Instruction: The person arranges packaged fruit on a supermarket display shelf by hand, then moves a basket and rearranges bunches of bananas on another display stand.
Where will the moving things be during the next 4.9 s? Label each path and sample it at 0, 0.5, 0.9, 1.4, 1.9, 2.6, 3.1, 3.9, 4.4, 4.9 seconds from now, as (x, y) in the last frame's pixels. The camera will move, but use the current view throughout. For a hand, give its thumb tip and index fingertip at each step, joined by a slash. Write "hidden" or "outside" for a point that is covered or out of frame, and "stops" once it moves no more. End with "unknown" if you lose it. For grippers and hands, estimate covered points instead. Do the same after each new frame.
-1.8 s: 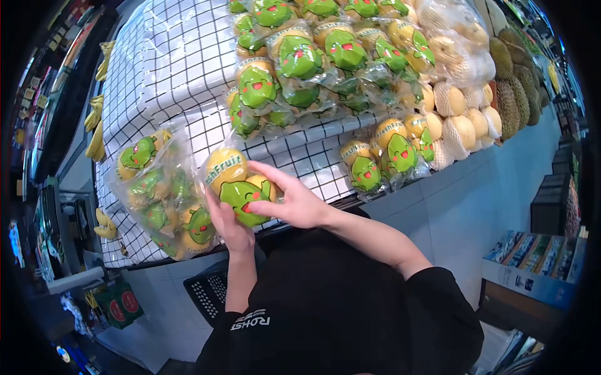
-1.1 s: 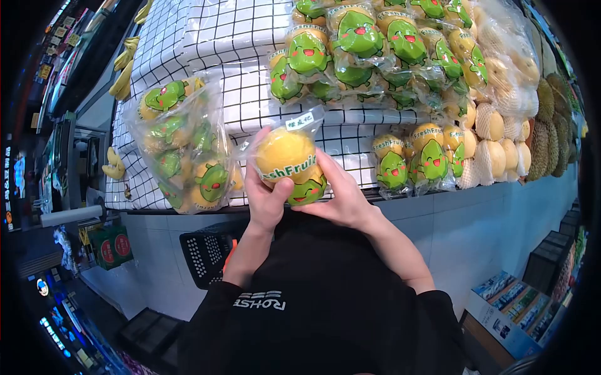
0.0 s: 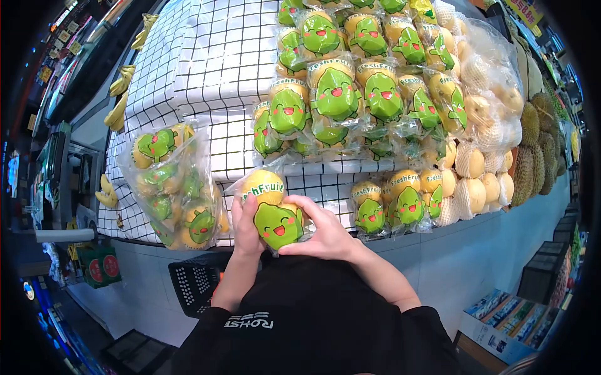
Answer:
FreshFruit pear pack with green cartoon: (270, 210) (277, 203) (280, 201) (287, 197) (271, 170) outside outside stops
left hand: (240, 194)/(261, 179) (235, 186)/(257, 161) (233, 183)/(252, 159) (264, 187)/(259, 160) (263, 191)/(251, 157) outside outside outside (263, 125)/(271, 109) (293, 218)/(291, 223)
right hand: (283, 254)/(285, 199) (286, 242)/(286, 192) (285, 243)/(288, 192) (284, 241)/(294, 187) (277, 217)/(291, 152) outside outside outside (366, 98)/(367, 67) (309, 222)/(309, 212)

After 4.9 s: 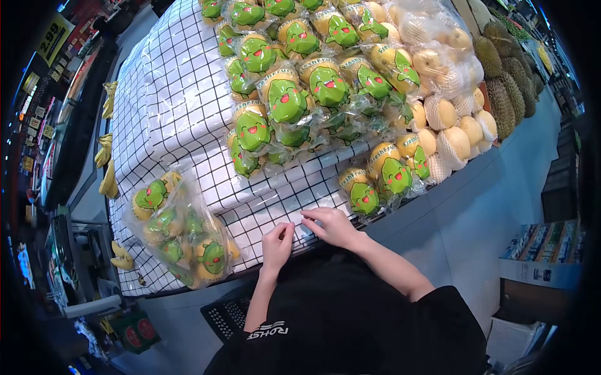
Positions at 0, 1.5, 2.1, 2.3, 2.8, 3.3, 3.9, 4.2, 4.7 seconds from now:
FreshFruit pear pack with green cartoon: (396, 67) (396, 67) (396, 67) (396, 67) (418, 88) (409, 84) (409, 144) (393, 168) (338, 217)
left hand: (292, 224)/(292, 229) (292, 229)/(297, 235) (296, 230)/(298, 237) (297, 229)/(299, 234) (325, 208)/(328, 207) (377, 179)/(378, 176) (416, 159)/(392, 140) (396, 175)/(382, 159) (322, 213)/(329, 207)
right hand: (306, 223)/(304, 213) (307, 224)/(310, 223) (307, 225)/(311, 225) (311, 227)/(311, 225) (423, 104)/(434, 85) (415, 92)/(418, 76) (419, 176)/(427, 133) (403, 194)/(390, 158) (348, 233)/(338, 211)

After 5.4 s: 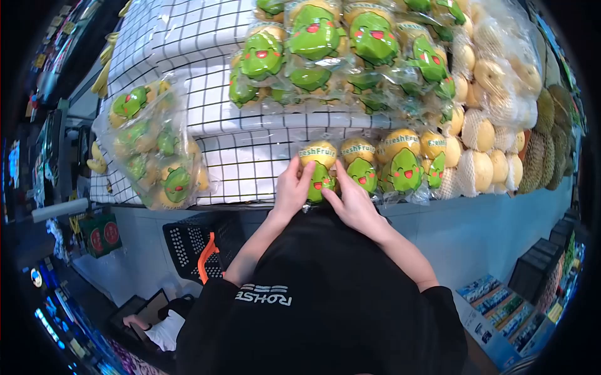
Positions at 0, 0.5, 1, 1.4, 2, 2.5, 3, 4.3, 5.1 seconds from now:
FreshFruit pear pack with green cartoon: (424, 54) (424, 54) (424, 54) (424, 54) (434, 71) (441, 72) (446, 76) (454, 76) (452, 69)
FreshFruit pear pack with green cartoon: (372, 34) (372, 34) (372, 34) (372, 34) (372, 34) (372, 34) (372, 34) (372, 34) (409, 54)
left hand: (312, 163)/(311, 160) (315, 159)/(306, 157) (313, 162)/(308, 149) (297, 154)/(297, 147) (443, 131)/(426, 93) (439, 120)/(429, 90) (445, 123)/(427, 91) (446, 111)/(426, 88) (413, 120)/(396, 85)
right hand: (325, 191)/(340, 160) (322, 197)/(328, 155) (320, 189)/(329, 159) (375, 169)/(378, 156) (443, 76)/(451, 75) (453, 79)/(453, 74) (460, 83)/(461, 79) (462, 92)/(471, 80) (436, 86)/(442, 60)

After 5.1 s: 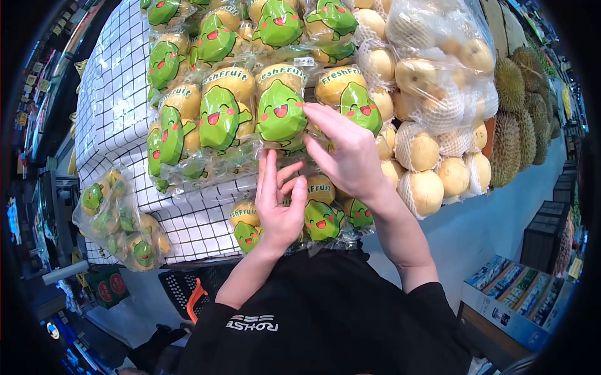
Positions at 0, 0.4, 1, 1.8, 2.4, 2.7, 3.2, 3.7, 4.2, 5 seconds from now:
FreshFruit pear pack with green cartoon: (351, 101) (351, 101) (351, 101) (351, 101) (351, 101) (351, 101) (342, 100) (341, 99) (345, 88) (345, 88)
FreshFruit pear pack with green cartoon: (281, 105) (280, 104) (286, 101) (283, 108) (281, 105) (280, 103) (277, 104) (280, 88) stops
left hand: (297, 179)/(270, 148) (305, 178)/(289, 150) (302, 170)/(298, 158) (297, 177)/(290, 159) (284, 185)/(276, 169) (308, 174)/(314, 155) (299, 157)/(307, 133) (309, 167)/(315, 148) (293, 223)/(294, 214) (233, 242)/(234, 235)
right hand: (308, 138)/(307, 103) (310, 150)/(309, 105) (315, 134)/(307, 90) (314, 132)/(306, 95) (297, 138)/(303, 91) (303, 134)/(313, 92) (329, 142)/(330, 98) (326, 138)/(337, 90) (322, 208)/(325, 179) (237, 288)/(230, 272)

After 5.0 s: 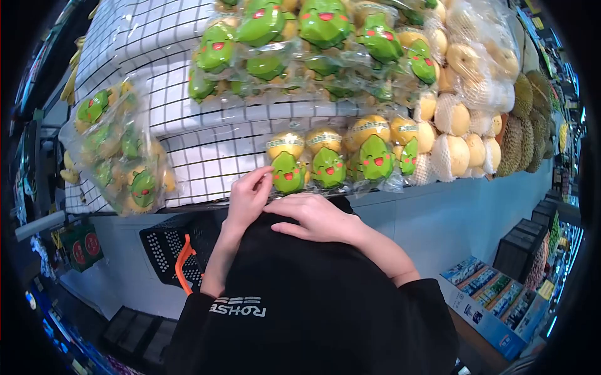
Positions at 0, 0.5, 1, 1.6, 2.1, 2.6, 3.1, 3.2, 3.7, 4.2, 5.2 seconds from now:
FreshFruit pear pack with green cartoon: (93, 108) (93, 108) (93, 108) (99, 102) (124, 157) (160, 149) (330, 105) (396, 90) (437, 42) (432, 37) (425, 37)
left hand: (269, 177)/(270, 169) (158, 176)/(153, 166) (104, 146)/(94, 139) (93, 156)/(83, 147) (99, 163)/(109, 137) (137, 154)/(150, 137) (322, 136)/(276, 57) (392, 126)/(372, 41) (442, 57)/(433, 32) (432, 58)/(434, 33) (433, 87)/(444, 64)
right hand: (278, 229)/(269, 209) (205, 199)/(201, 187) (93, 114)/(97, 78) (110, 125)/(106, 84) (139, 200)/(140, 126) (174, 197)/(179, 133) (336, 170)/(379, 88) (407, 142)/(430, 79) (451, 55)/(451, 38) (440, 65)/(446, 42) (439, 84)/(463, 62)

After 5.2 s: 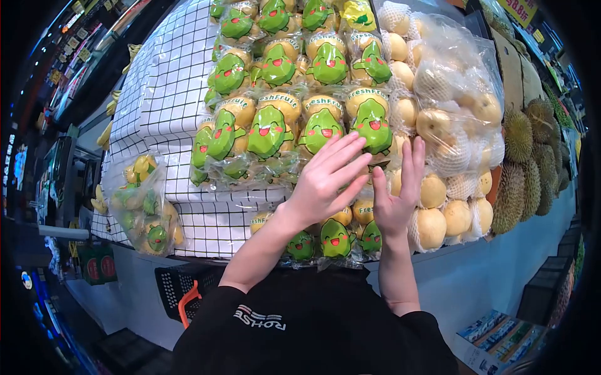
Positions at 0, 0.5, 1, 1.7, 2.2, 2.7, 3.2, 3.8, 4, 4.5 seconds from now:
left hand: (361, 178)/(368, 155) (259, 237)/(258, 230) (262, 237)/(251, 220) (260, 240)/(253, 221) (256, 245)/(248, 222) (257, 245)/(250, 221) (257, 245)/(251, 222) stops
right hand: (374, 171)/(400, 142) (292, 267)/(291, 248) (261, 259)/(259, 238) (256, 252)/(255, 234) (252, 244)/(255, 226) (252, 244)/(254, 227) (252, 244)/(255, 227) (254, 244)/(256, 227) stops

